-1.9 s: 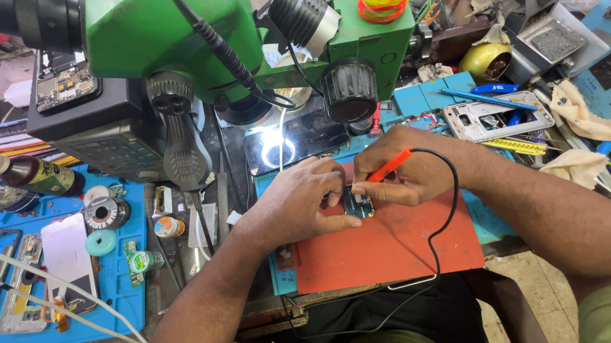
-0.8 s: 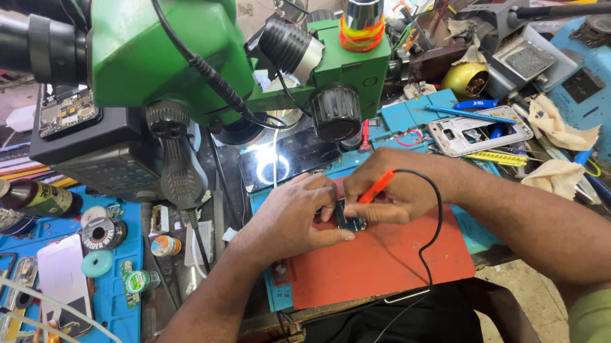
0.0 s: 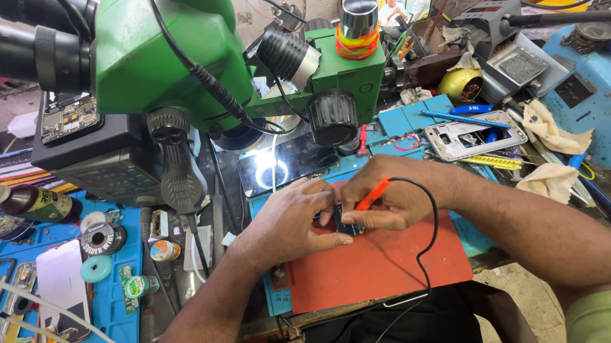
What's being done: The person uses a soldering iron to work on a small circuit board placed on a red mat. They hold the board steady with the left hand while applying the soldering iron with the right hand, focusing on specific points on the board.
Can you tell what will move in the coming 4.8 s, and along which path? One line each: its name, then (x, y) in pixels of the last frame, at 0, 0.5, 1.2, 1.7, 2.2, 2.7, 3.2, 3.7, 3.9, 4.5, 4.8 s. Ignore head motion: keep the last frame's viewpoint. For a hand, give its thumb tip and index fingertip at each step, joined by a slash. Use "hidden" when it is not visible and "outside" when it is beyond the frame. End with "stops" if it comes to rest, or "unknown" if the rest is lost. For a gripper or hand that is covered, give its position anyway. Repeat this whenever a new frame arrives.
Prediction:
orange-handled soldering iron with black cord: (372, 195) (372, 187) (374, 192) (372, 195) (374, 202) (384, 190) (386, 193) (386, 196) (383, 191) (375, 202) (376, 206)
left hand: (347, 246)/(315, 222) (347, 246)/(315, 224) (349, 251)/(315, 227) (349, 259)/(317, 231) (347, 260)/(318, 231) (355, 257)/(324, 230) (354, 257)/(325, 228) (353, 258)/(323, 229) (353, 257)/(323, 229) (348, 260)/(318, 231) (349, 260)/(318, 232)
right hand: (350, 224)/(363, 221) (349, 217)/(359, 214) (352, 225)/(363, 221) (351, 224)/(359, 221) (353, 229)/(366, 226) (357, 221)/(368, 217) (359, 223)/(373, 218) (360, 227)/(376, 222) (358, 220)/(373, 215) (353, 228)/(364, 221) (353, 231)/(364, 225)

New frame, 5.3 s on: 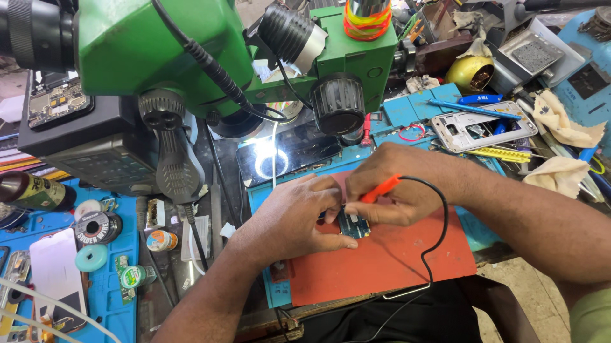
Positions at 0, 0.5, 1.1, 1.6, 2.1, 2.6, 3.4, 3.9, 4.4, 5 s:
right hand: (355, 218)/(368, 212) (356, 225)/(368, 219) (356, 225)/(366, 220) (356, 218)/(365, 214) (357, 223)/(368, 220) (356, 218)/(368, 213) (359, 228)/(369, 225) (357, 223)/(368, 222) (355, 222)/(368, 218) (358, 214)/(377, 209)

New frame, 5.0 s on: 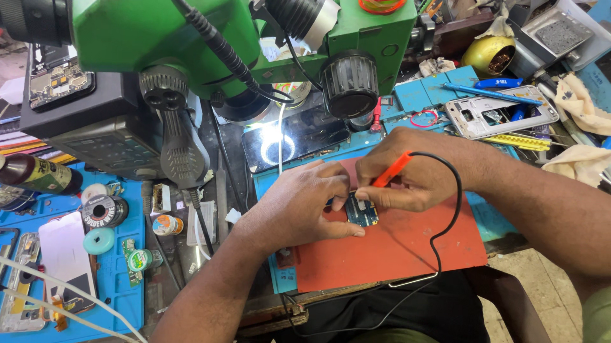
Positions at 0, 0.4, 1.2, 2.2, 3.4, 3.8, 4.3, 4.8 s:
orange-handled soldering iron with black cord: (391, 171) (393, 176) (391, 170) (390, 179) stops

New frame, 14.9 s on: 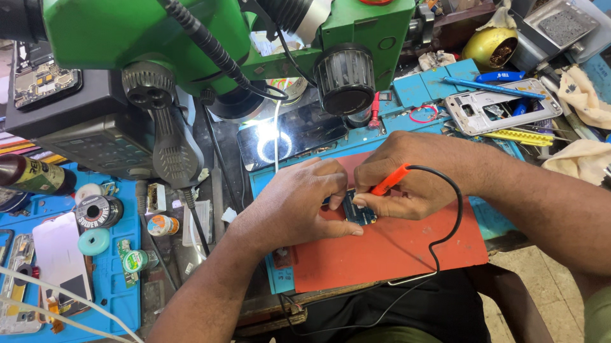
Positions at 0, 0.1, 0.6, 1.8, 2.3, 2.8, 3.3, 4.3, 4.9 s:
right hand: (363, 207)/(387, 201) (363, 209)/(385, 204) (363, 207)/(385, 201) (363, 205)/(386, 197) (363, 202)/(379, 194) stops

